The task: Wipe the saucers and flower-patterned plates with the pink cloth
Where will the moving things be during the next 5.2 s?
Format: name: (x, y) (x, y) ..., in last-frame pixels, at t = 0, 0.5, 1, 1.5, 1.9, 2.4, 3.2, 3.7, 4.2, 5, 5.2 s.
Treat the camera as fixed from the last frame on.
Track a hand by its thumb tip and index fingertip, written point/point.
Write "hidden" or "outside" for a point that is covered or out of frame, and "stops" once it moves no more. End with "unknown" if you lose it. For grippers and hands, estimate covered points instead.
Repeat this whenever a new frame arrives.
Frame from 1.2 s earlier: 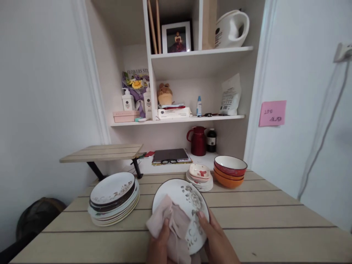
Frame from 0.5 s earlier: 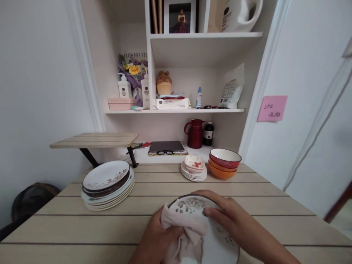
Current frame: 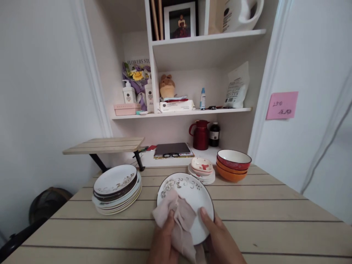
pink cloth: (178, 220) (186, 242) (176, 222) (189, 242) (189, 234) (185, 228) (177, 222) (170, 215) (151, 207) (188, 228) (159, 206)
white flower-patterned plate: (185, 209) (202, 235) (182, 211) (203, 232) (200, 229) (189, 212) (187, 217) (191, 222) (187, 227) (191, 227) (189, 231)
left hand: (176, 210)/(176, 201) (193, 236)/(191, 216) (177, 211)/(178, 205) (188, 233)/(191, 217) (186, 219)/(190, 212) (185, 215)/(189, 207) (175, 209)/(176, 203) (167, 207)/(161, 199) (152, 212)/(150, 194) (170, 222)/(178, 211) (158, 215)/(162, 203)
right hand: (201, 208)/(193, 202) (210, 213)/(203, 200) (201, 208)/(195, 196) (212, 205)/(204, 197) (210, 200)/(199, 193) (206, 199)/(198, 193) (206, 204)/(198, 190) (204, 208)/(196, 203) (200, 213)/(185, 217) (203, 211)/(189, 213) (201, 213)/(187, 216)

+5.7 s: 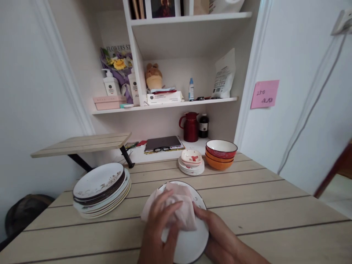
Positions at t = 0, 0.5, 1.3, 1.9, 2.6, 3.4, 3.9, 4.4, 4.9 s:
pink cloth: (177, 205) (187, 223) (176, 217) (170, 212) (177, 219) (168, 208) (189, 217) (174, 213) (175, 210)
white flower-patterned plate: (180, 221) (179, 216) (182, 218) (179, 222) (181, 219) (181, 223) (179, 220) (181, 220) (170, 239)
left hand: (176, 226)/(180, 206) (181, 239)/(187, 234) (173, 219)/(174, 207) (167, 211)/(167, 204) (172, 219)/(174, 206) (169, 218)/(164, 194) (178, 234)/(187, 222) (169, 228)/(172, 214) (171, 217)/(173, 199)
right hand: (189, 203)/(176, 206) (193, 196)/(177, 206) (193, 195)/(176, 201) (188, 199)/(171, 208) (193, 195)/(174, 203) (193, 197)/(173, 205) (194, 196)/(177, 204) (195, 194)/(175, 201) (186, 205)/(166, 217)

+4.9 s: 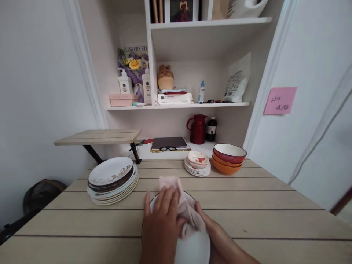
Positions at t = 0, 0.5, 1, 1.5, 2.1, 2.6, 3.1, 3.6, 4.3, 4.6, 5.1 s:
pink cloth: (181, 205) (198, 220) (191, 218) (192, 216) (177, 214) (193, 225) (194, 222) (177, 207) (177, 208) (199, 224) (193, 218)
white flower-patterned plate: (177, 231) (185, 215) (188, 211) (176, 227) (184, 224) (189, 212) (179, 230) (179, 229) (179, 233) (185, 212) (181, 232)
left hand: (177, 211)/(180, 195) (189, 233)/(193, 208) (184, 227)/(186, 211) (177, 219)/(188, 196) (167, 211)/(175, 202) (185, 221)/(192, 213) (188, 220)/(194, 208) (165, 210)/(172, 199) (167, 209)/(174, 195) (187, 222)/(194, 209) (184, 218)/(189, 203)
right hand: (193, 201)/(173, 211) (202, 196)/(183, 203) (204, 194)/(185, 198) (194, 202)/(178, 206) (200, 200)/(180, 205) (205, 191)/(185, 197) (195, 202)/(181, 207) (194, 204)/(177, 209) (194, 205)/(175, 211) (202, 194)/(185, 200) (194, 203)/(179, 208)

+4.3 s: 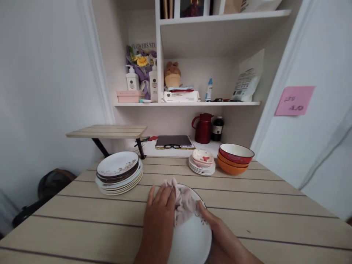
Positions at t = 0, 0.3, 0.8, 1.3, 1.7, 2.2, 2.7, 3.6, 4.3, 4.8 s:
pink cloth: (180, 202) (202, 220) (196, 213) (183, 201) (205, 225) (197, 215) (178, 196) (190, 206) (178, 188) (194, 201)
white flower-patterned plate: (181, 226) (188, 207) (183, 225) (187, 221) (192, 207) (181, 225) (187, 224) (195, 206) (184, 225) (198, 201)
left hand: (170, 203)/(177, 190) (189, 216)/(197, 205) (187, 212)/(192, 199) (173, 204)/(179, 188) (190, 218)/(201, 207) (186, 213)/(193, 196) (170, 199)/(176, 188) (168, 207)/(177, 193) (176, 209)/(183, 190) (191, 215)/(195, 207)
right hand: (197, 201)/(178, 205) (205, 191)/(188, 195) (197, 199)/(182, 203) (201, 196)/(182, 199) (208, 190)/(189, 194) (199, 198)/(183, 200) (200, 198)/(182, 202) (211, 187)/(193, 189) (198, 199)/(181, 204) (216, 184)/(193, 189)

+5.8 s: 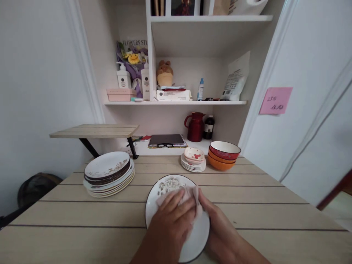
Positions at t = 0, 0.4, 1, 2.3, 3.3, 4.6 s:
pink cloth: (187, 199) (174, 196) (186, 199) (192, 205) hidden (134, 196)
white flower-patterned plate: (178, 217) (186, 206) (187, 202) (186, 203) (189, 194) (168, 182)
left hand: (191, 225)/(201, 211) (178, 211)/(184, 196) (190, 231)/(195, 206) (198, 240)/(203, 212) unknown
right hand: (195, 190)/(175, 197) (202, 185)/(181, 189) (204, 183)/(183, 188) (203, 184)/(184, 191) (197, 188)/(193, 189) (177, 177)/(181, 176)

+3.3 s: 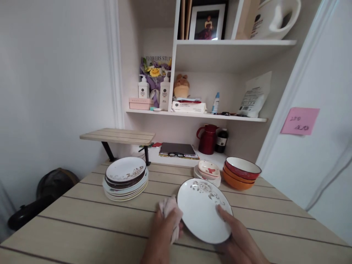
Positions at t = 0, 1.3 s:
white flower-patterned plate: (204, 210) (181, 194)
right hand: (214, 205)/(207, 205) (190, 190)/(193, 189)

